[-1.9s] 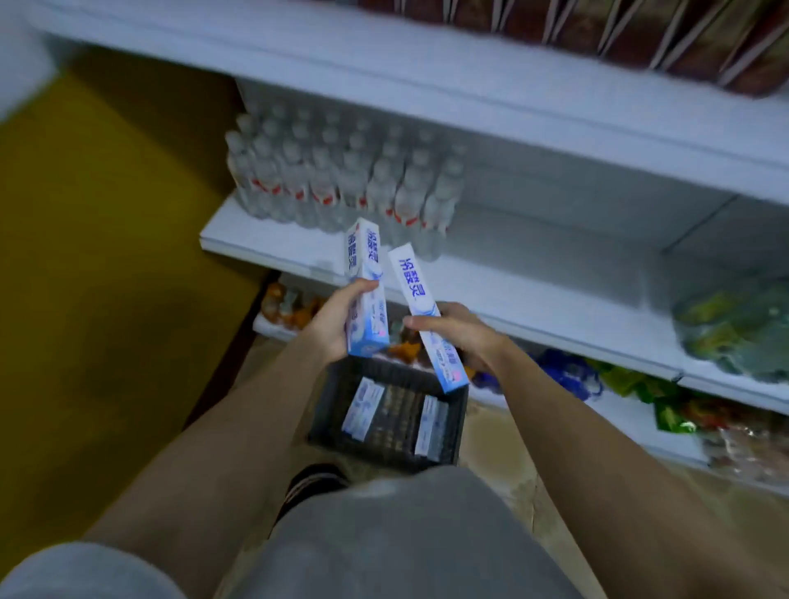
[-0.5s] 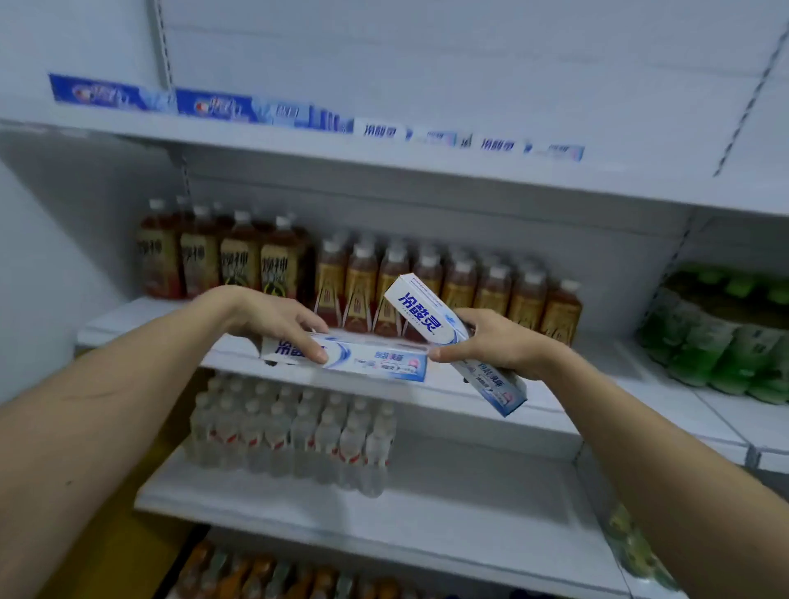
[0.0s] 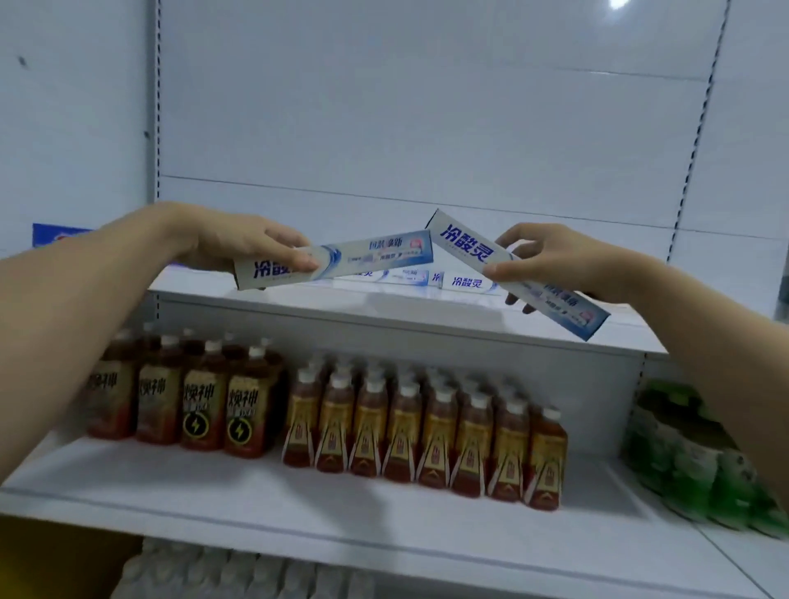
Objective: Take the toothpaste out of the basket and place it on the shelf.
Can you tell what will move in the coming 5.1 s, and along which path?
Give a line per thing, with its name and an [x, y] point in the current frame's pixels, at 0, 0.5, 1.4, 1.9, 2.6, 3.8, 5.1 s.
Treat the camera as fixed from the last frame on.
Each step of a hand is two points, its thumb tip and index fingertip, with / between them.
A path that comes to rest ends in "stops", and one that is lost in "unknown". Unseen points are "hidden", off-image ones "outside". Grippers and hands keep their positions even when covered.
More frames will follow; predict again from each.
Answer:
white and blue toothpaste box: [335, 259] [395, 262] [396, 276] stops
white and blue toothpaste box: [518, 274] [528, 278] [525, 290] stops
left hand: [326, 266]/[325, 272] [392, 265]/[382, 258] [385, 258]/[376, 247] [315, 295]/[335, 302] outside outside outside
right hand: [487, 274]/[491, 260] [504, 280]/[504, 265] [503, 266]/[495, 255] [397, 311]/[382, 301] outside outside outside

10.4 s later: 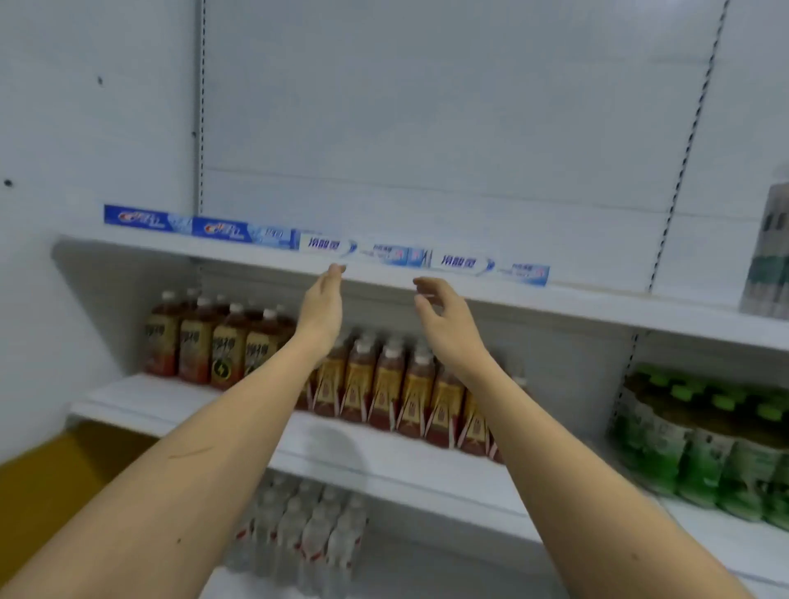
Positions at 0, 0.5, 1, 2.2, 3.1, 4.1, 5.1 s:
left hand: [335, 269]/[347, 271] [291, 480]/[312, 482] outside outside outside outside outside
right hand: [417, 300]/[411, 287] [334, 495]/[329, 493] outside outside outside outside outside

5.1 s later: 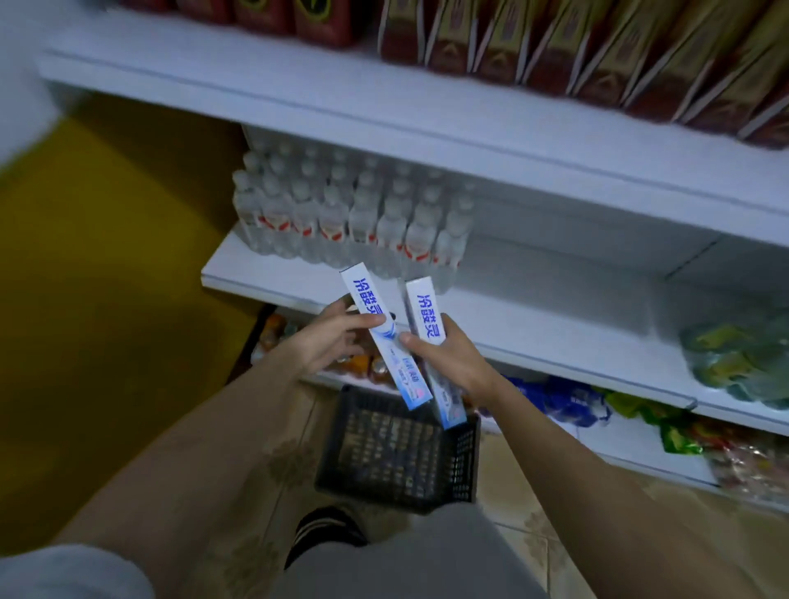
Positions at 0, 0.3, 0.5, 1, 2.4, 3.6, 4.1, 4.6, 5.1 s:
white and blue toothpaste box: [386, 336] [421, 308] [454, 298] [614, 276] hidden hidden hidden hidden hidden
white and blue toothpaste box: [435, 352] [469, 334] [509, 314] outside hidden hidden hidden hidden hidden
left hand: [384, 324]/[383, 308] [416, 284]/[406, 259] [420, 252]/[419, 248] [581, 271]/[528, 262] unknown
right hand: [397, 338]/[414, 329] [429, 336]/[450, 308] [465, 327]/[478, 293] [691, 314]/[677, 250] unknown

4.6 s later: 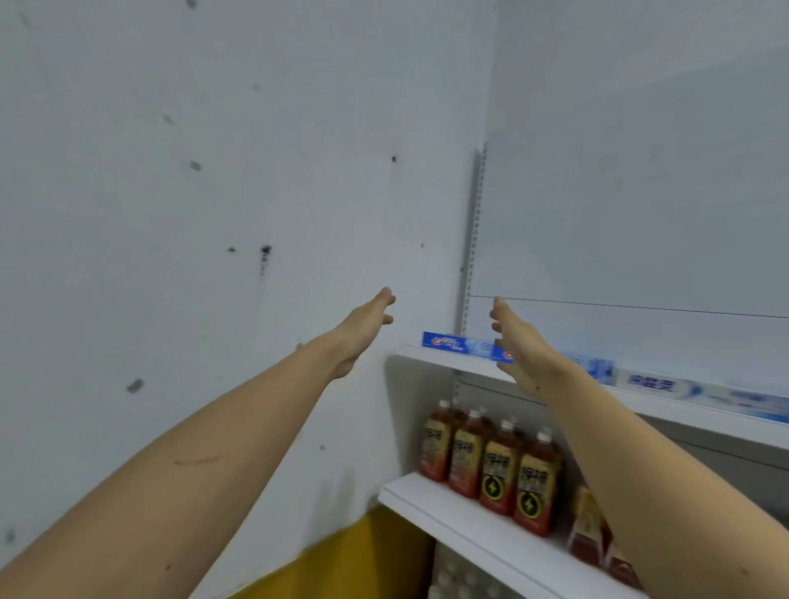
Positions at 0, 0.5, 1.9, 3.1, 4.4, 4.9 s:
blue Crest toothpaste box: [457, 345] [457, 345] [469, 350] [483, 354] stops
left hand: [385, 287]/[393, 298] [374, 302]/[385, 311] [437, 347]/[456, 330] [476, 325]/[466, 344] [462, 347]/[468, 347] [464, 340]/[467, 336]
right hand: [496, 297]/[493, 309] [474, 302]/[480, 316] [490, 351]/[494, 342] [511, 337]/[520, 348] [498, 350]/[510, 344] [495, 351]/[505, 350]

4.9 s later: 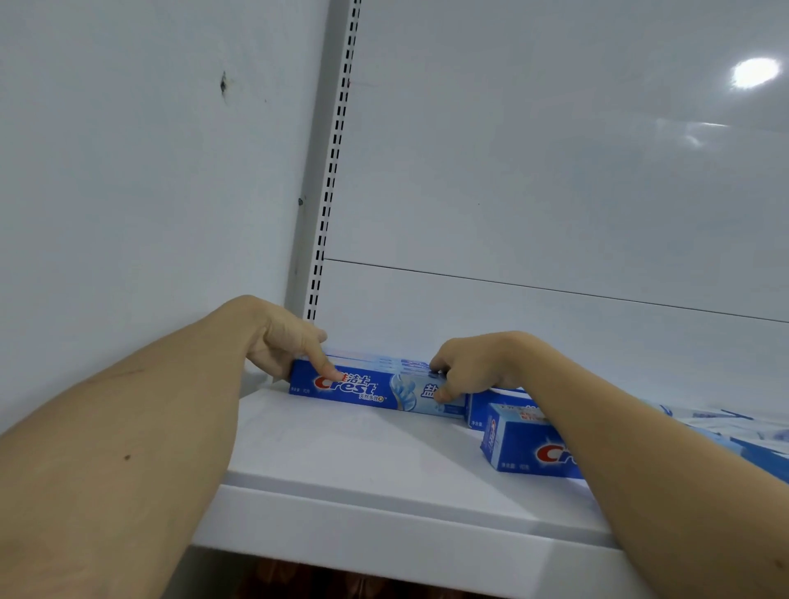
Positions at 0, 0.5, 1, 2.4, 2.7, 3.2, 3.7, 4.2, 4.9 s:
blue Crest toothpaste box: [376, 387] [371, 387] [371, 387] [371, 387] [371, 387] [367, 387] [370, 385] [370, 384] [407, 392]
blue Crest toothpaste box: [598, 447] [598, 447] [596, 441] [549, 412] stops
left hand: [350, 370]/[336, 348] [504, 293]/[466, 296] [508, 443]/[504, 391] [502, 321]/[455, 330] [359, 317]/[325, 315] [362, 337]/[323, 358] [353, 329]/[315, 351] [355, 337]/[317, 354] [515, 406]/[500, 366]
right hand: [428, 394]/[432, 382] [561, 339]/[551, 338] [699, 488]/[642, 421] [552, 334]/[563, 336] [580, 351]/[580, 346] [575, 372]/[595, 386] [588, 370]/[600, 378] [581, 374]/[603, 394] [581, 383]/[580, 358]

